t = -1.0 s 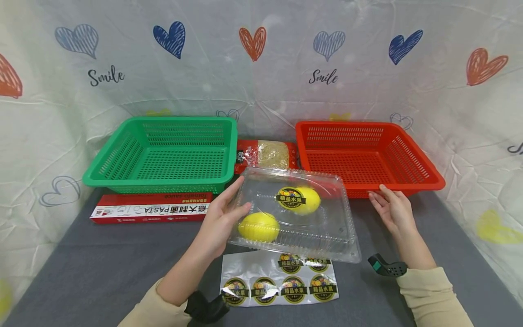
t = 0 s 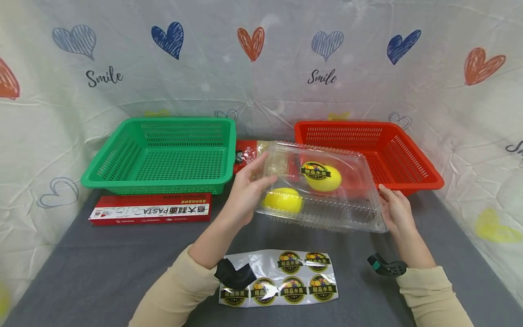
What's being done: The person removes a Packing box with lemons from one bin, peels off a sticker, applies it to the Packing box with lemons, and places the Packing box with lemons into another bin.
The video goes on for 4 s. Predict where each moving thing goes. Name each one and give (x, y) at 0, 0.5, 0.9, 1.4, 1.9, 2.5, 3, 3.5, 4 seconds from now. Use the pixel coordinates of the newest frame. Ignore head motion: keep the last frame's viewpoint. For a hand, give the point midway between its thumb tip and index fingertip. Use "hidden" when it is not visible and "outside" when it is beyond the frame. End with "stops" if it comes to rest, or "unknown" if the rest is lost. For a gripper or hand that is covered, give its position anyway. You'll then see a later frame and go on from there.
clear plastic box with lemons: (319, 186) (331, 168) (349, 158) (362, 153) (353, 156) (348, 161) stops
left hand: (271, 162) (285, 146) (305, 140) (319, 137) (320, 141) (323, 147) (332, 152) (333, 159) (332, 162)

